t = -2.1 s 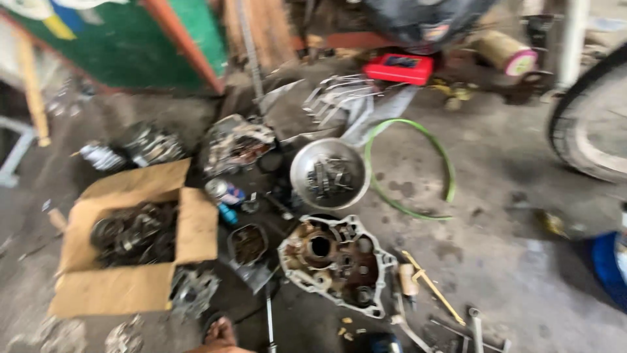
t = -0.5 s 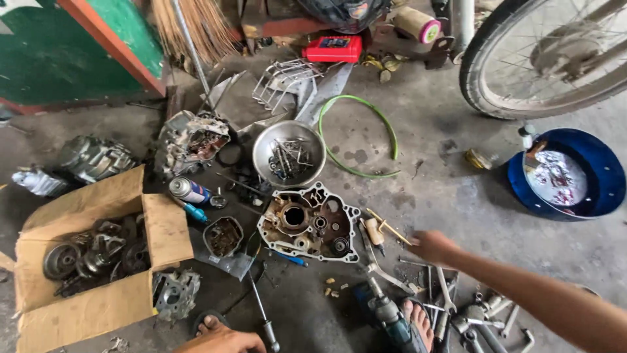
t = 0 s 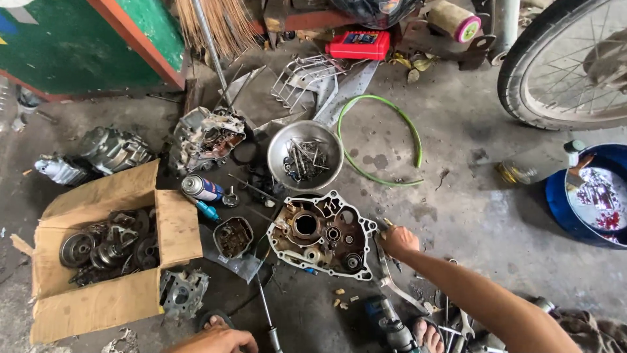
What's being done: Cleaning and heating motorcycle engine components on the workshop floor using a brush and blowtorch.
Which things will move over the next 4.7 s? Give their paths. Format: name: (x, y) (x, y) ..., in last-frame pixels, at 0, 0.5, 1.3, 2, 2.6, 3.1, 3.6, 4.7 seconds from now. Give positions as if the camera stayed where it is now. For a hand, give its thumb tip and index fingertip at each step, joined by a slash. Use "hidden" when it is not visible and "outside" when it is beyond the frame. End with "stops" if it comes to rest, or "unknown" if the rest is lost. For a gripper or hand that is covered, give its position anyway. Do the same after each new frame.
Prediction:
small amber oil squeeze bottle: (388, 241) (410, 224) (375, 196) (397, 185) (351, 192) (320, 194) (311, 196) (329, 205)
left hand: (240, 351)/(248, 351) (248, 352)/(257, 349) (296, 221)/(295, 225) (302, 184)/(301, 193) (282, 207)/(281, 202) (277, 213)/(278, 205) stops
right hand: (378, 236)/(391, 239) (406, 214)/(401, 215) (386, 185)/(377, 189) (410, 173)/(400, 181) (359, 193)/(359, 179) (323, 202)/(327, 188) (314, 205)/(320, 187) (330, 214)/(334, 192)

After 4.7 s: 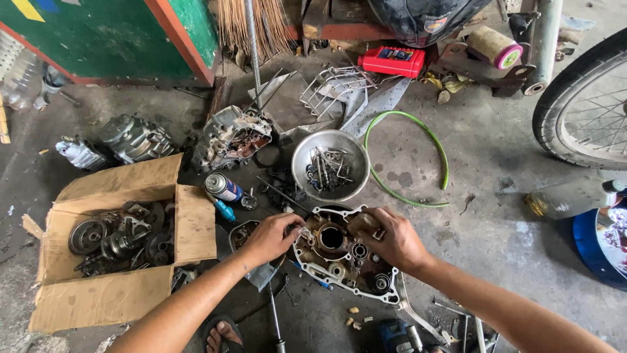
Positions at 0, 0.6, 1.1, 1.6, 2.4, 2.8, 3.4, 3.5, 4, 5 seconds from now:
small amber oil squeeze bottle: (363, 227) (348, 236) (336, 229) (348, 219) (345, 239) (338, 225) (359, 229) (360, 231) (391, 212) (383, 220)
left hand: (301, 230)/(301, 223) (300, 229)/(301, 223) (299, 231)/(300, 223) (300, 231)/(300, 225) (301, 231)/(300, 226) (300, 231)/(300, 226) (307, 235)/(313, 227) (311, 238)/(320, 232) (342, 246)/(341, 240) (310, 237)/(315, 242)
right hand: (359, 235)/(364, 211) (346, 247)/(350, 221) (335, 241)/(339, 216) (345, 229)/(350, 207) (344, 251)/(348, 224) (335, 238)/(338, 213) (356, 242)/(357, 219) (356, 244)/(357, 223) (395, 209)/(391, 202) (385, 220)/(384, 212)

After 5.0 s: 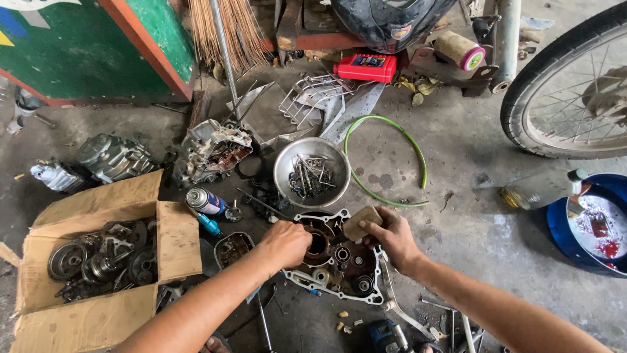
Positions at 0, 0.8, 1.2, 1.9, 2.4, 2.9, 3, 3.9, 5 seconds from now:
small amber oil squeeze bottle: (361, 224) (345, 231) (363, 221) (363, 221) (366, 221) (369, 220) (369, 221) (380, 215) (432, 253)
left hand: (292, 246)/(297, 250) (306, 246)/(314, 252) (303, 257)/(308, 259) (297, 249)/(301, 252) (299, 252)/(300, 256) (322, 260)/(328, 254) (312, 259)/(320, 254) (288, 257)/(300, 251) (157, 241)/(148, 243)
right hand: (362, 224)/(361, 216) (344, 237)/(346, 221) (365, 219)/(363, 214) (367, 218)/(364, 213) (370, 217)/(366, 214) (374, 215)/(369, 212) (375, 216)/(370, 213) (389, 208)/(385, 206) (429, 254)/(436, 246)

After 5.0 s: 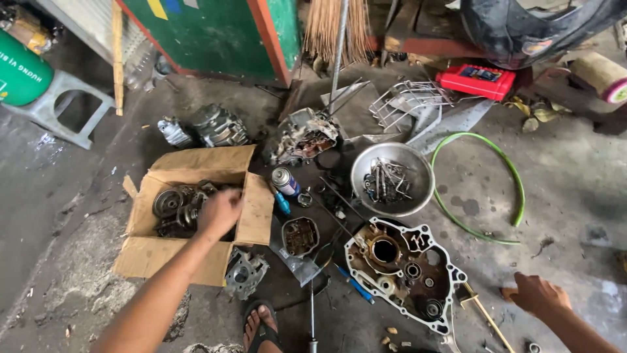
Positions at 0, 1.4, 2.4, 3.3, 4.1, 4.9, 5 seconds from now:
blue and white butane canister: (286, 182) (286, 182) (286, 182) (286, 182) (291, 173) (256, 173) (250, 171)
teal blowtorch head: (281, 202) (281, 202) hidden (291, 245) (447, 269) (521, 291) (529, 292)
left hand: (248, 201)/(240, 200) (264, 227)/(269, 219) (284, 208)/(283, 204) (287, 238)/(288, 227) (280, 177)/(299, 157) (253, 185)/(241, 155) (251, 182)/(241, 154)
right hand: (509, 294)/(520, 288) (518, 273)/(526, 260) (521, 282)/(527, 270) (501, 254)/(500, 240) (432, 294)/(439, 263) (493, 321)/(535, 270) (513, 335)/(532, 292)

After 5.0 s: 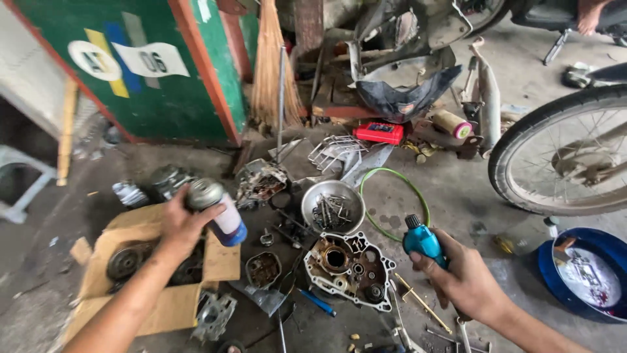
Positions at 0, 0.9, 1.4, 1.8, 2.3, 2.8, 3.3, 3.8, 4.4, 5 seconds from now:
blue and white butane canister: (218, 210) (341, 302) (347, 298) (333, 311) (326, 327) (325, 340) (320, 349) (325, 336) (347, 301) (328, 291)
teal blowtorch head: (422, 242) (380, 292) (379, 282) (377, 282) (377, 298) (377, 308) (373, 313) (380, 307) (385, 276) (378, 260)
left hand: (225, 209)/(213, 190) (359, 330)/(352, 286) (363, 324)/(355, 280) (363, 331)/(357, 295) (352, 343)/(356, 308) outside/(356, 342) outside/(350, 347) outside/(358, 330) (369, 326)/(356, 282) (355, 307)/(346, 268)
right hand: (414, 261)/(420, 237) (376, 305)/(374, 272) (376, 297)/(370, 257) (374, 297)/(373, 272) (384, 314)/(361, 287) (389, 321)/(365, 311) (390, 342)/(361, 327) (389, 332)/(365, 317) (382, 308)/(371, 274) (370, 272)/(380, 255)

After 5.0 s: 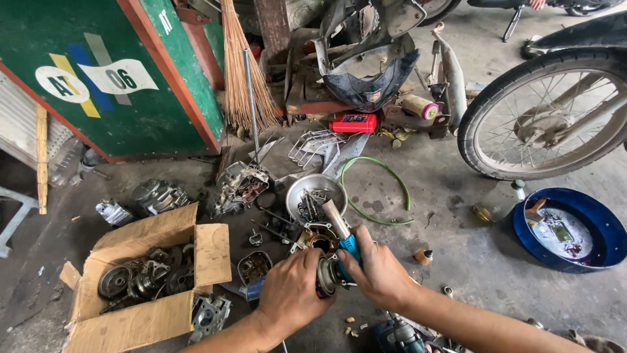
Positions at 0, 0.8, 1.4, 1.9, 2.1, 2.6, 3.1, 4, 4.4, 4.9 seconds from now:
blue and white butane canister: (304, 280) (313, 278) (314, 282) (313, 284) (313, 282) (313, 281) (321, 285) (314, 279) (311, 283) (298, 302)
teal blowtorch head: (347, 244) (343, 243) (336, 245) (333, 249) (333, 246) (338, 236) (339, 253) (335, 242) (331, 247) (327, 261)
left hand: (331, 292)/(318, 255) (333, 294)/(317, 254) (334, 305)/(322, 265) (329, 307)/(321, 269) (327, 303)/(314, 265) (328, 312)/(328, 269) (339, 312)/(335, 266) (334, 299)/(322, 261) (326, 302)/(314, 267) (321, 318)/(314, 287)
right hand: (341, 256)/(350, 240) (336, 257)/(350, 240) (329, 258)/(344, 244) (325, 265)/(335, 247) (327, 259)/(340, 245) (328, 251)/(335, 238) (335, 236)/(322, 244) (327, 262)/(336, 241) (325, 265)/(337, 252) (324, 274)/(332, 260)

